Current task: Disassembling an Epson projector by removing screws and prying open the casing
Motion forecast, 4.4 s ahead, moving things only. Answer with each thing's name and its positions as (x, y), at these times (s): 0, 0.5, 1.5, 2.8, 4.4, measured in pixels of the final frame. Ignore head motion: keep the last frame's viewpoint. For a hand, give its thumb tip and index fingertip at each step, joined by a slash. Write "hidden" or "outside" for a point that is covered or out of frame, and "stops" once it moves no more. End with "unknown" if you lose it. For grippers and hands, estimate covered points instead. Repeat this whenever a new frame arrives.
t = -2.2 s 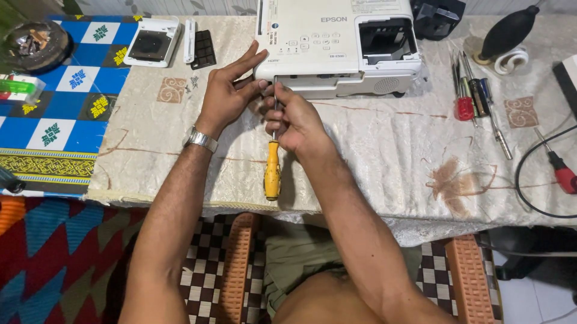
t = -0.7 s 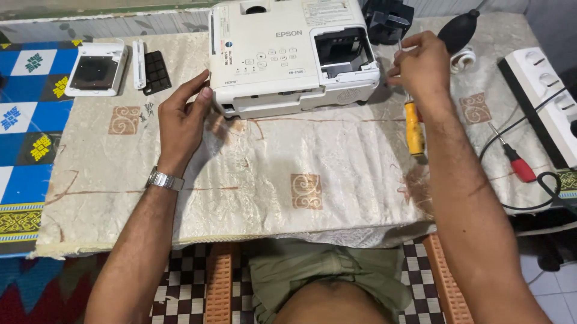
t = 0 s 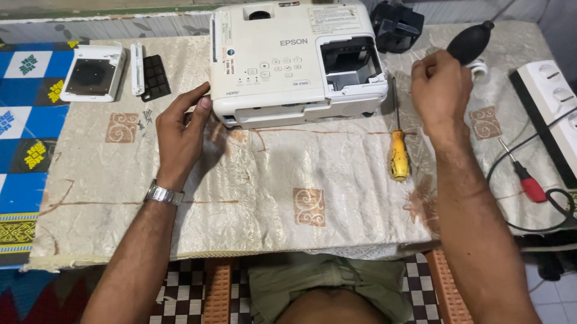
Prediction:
white Epson projector: (296, 61) (293, 59) (297, 69) (284, 107) (281, 91)
left hand: (207, 99)/(207, 84) (172, 44)/(195, 57) (208, 32)/(212, 26) (203, 129)/(206, 125) (214, 98)/(216, 79)
right hand: (420, 63)/(419, 68) (368, 62)/(378, 69) (371, 58)/(378, 63) (344, 17)/(347, 31) (325, 53)/(338, 32)

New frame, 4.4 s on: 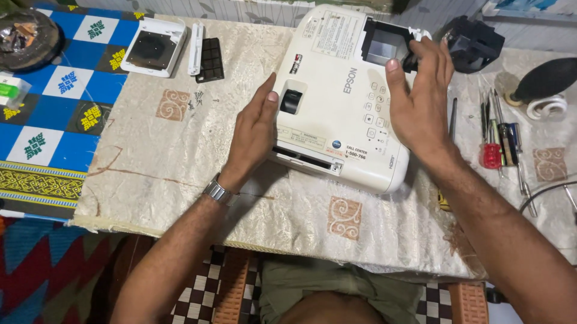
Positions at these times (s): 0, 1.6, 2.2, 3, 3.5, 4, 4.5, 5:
white Epson projector: (347, 99) (335, 107) stops
yellow-handled screwdriver: (444, 191) hidden outside outside (469, 1) (462, 15) (383, 83) (367, 103)
small metal screw: hidden hidden hidden (321, 74) (323, 81) (336, 109) (324, 172) (325, 172)
left hand: (272, 93)/(274, 73) (181, 107)/(188, 103) (227, 80)/(222, 82) (315, 85)/(322, 69) (317, 89)/(323, 76) (330, 115)/(341, 101) (290, 92)/(328, 75) (280, 110)/(322, 81)
right hand: (396, 64)/(412, 44) (470, 28)/(446, 2) (399, 30)/(397, 42) (417, 5)/(402, 28) (402, 21)/(391, 38) (387, 42)/(394, 55) (341, 136)/(341, 128) (333, 155)/(335, 144)

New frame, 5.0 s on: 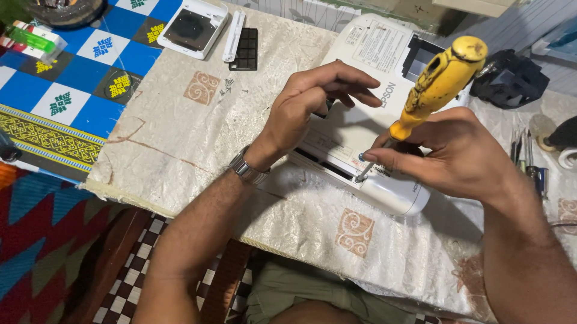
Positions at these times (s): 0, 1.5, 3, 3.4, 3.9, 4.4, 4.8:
yellow-handled screwdriver: (410, 119) (412, 125) (414, 141) (409, 145) (414, 130) (414, 127) (417, 139)
small metal screw: (358, 180) (361, 187) (356, 188) (361, 190) (367, 187) (366, 191) (369, 191)
left hand: (326, 109)/(374, 88) (388, 137)/(417, 136) (281, 58)/(285, 40) (211, 87)/(222, 85) (207, 90)/(220, 87) (210, 85)/(222, 80) (264, 81)/(266, 75)
right hand: (371, 164)/(373, 154) (425, 127)/(452, 53) (434, 136)/(494, 78) (426, 143)/(477, 86) (399, 143)/(444, 76) (381, 134)/(445, 66) (381, 153)/(445, 87)

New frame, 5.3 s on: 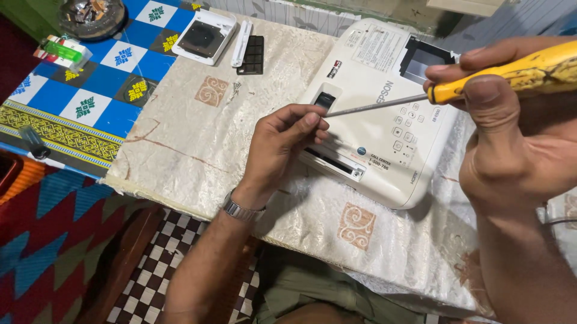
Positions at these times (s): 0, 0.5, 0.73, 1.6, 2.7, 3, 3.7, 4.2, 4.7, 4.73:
yellow-handled screwdriver: (446, 92) (429, 86) (422, 86) (400, 63) (313, 75) (298, 73) (305, 82) (293, 75) (277, 73) (279, 74)
small metal screw: (323, 116) (313, 112) (308, 120) (297, 115) (283, 135) hidden hidden hidden hidden hidden
left hand: (315, 119)/(323, 111) (306, 116)/(313, 107) (303, 125)/(307, 114) (294, 123)/(296, 108) (287, 130)/(300, 123) (292, 134)/(298, 126) (298, 136)/(303, 130) (290, 133)/(300, 124) stops
right hand: (484, 65)/(476, 66) (463, 61)/(460, 63) (452, 54)/(449, 60) (419, 21)/(421, 40) (288, 80)/(339, 6) (273, 89)/(314, 15) (264, 102)/(313, 37) (248, 90)/(295, 32) (250, 99)/(270, 24) (249, 98)/(274, 25)

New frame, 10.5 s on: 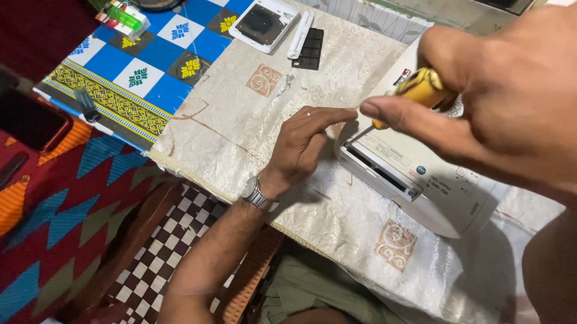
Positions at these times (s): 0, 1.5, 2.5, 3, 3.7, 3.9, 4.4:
white Epson projector: (424, 153) (424, 153) (424, 153) (424, 153) (424, 153) (424, 153) (462, 136)
yellow-handled screwdriver: (401, 101) (382, 88) (391, 88) (382, 100) (406, 101) outside (558, 204)
left hand: (325, 135)/(352, 114) (344, 142)/(344, 136) (345, 142)/(358, 135) (352, 146)/(358, 143) (355, 145)/(359, 124) (340, 117)/(347, 107) (368, 113)/(358, 117)
right hand: (376, 105)/(404, 47) (398, 114)/(405, 68) (370, 104)/(381, 73) (365, 122)/(372, 73) (383, 79)/(450, 41) outside (527, 213)/(535, 196)

